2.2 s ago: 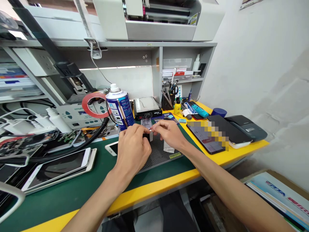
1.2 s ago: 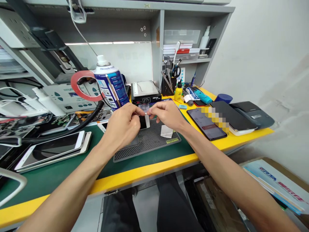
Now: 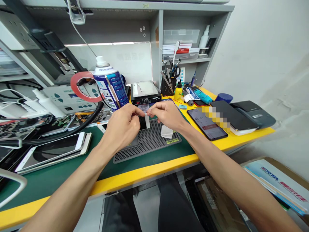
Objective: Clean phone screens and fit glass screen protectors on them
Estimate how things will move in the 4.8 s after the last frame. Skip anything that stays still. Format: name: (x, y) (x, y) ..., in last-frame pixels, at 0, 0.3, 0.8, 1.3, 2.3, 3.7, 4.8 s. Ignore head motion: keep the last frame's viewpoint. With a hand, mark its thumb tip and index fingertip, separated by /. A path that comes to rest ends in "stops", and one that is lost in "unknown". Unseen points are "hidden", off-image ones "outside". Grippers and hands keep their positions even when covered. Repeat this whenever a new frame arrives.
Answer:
left hand: (134, 118)/(144, 117) (134, 118)/(143, 117) (134, 118)/(143, 117) (133, 118)/(143, 117) (131, 118)/(141, 117) (131, 118)/(141, 117) (128, 119)/(138, 118)

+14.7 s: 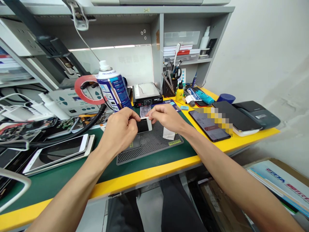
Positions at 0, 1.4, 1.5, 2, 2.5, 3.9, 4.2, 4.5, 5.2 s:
left hand: (131, 122)/(139, 122) (126, 127)/(137, 121) (126, 130)/(137, 122) (126, 128)/(138, 123) (125, 124)/(136, 123) stops
right hand: (151, 115)/(151, 121) (151, 114)/(147, 122) (151, 114)/(147, 122) (151, 114)/(147, 122) (150, 115)/(147, 123) (150, 115)/(147, 122) (151, 115)/(147, 122) (154, 122)/(148, 122) (148, 123)/(149, 124)

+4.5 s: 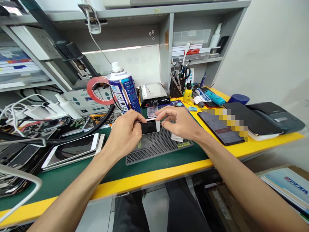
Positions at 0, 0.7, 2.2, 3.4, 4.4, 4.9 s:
clear glass screen protector: (147, 121) (147, 121) (144, 123) stops
left hand: (136, 124)/(145, 124) (136, 124)/(145, 123) (129, 126)/(140, 125) stops
right hand: (163, 123)/(157, 123) (158, 124)/(159, 125) (159, 125)/(159, 126) (158, 127)/(159, 128) stops

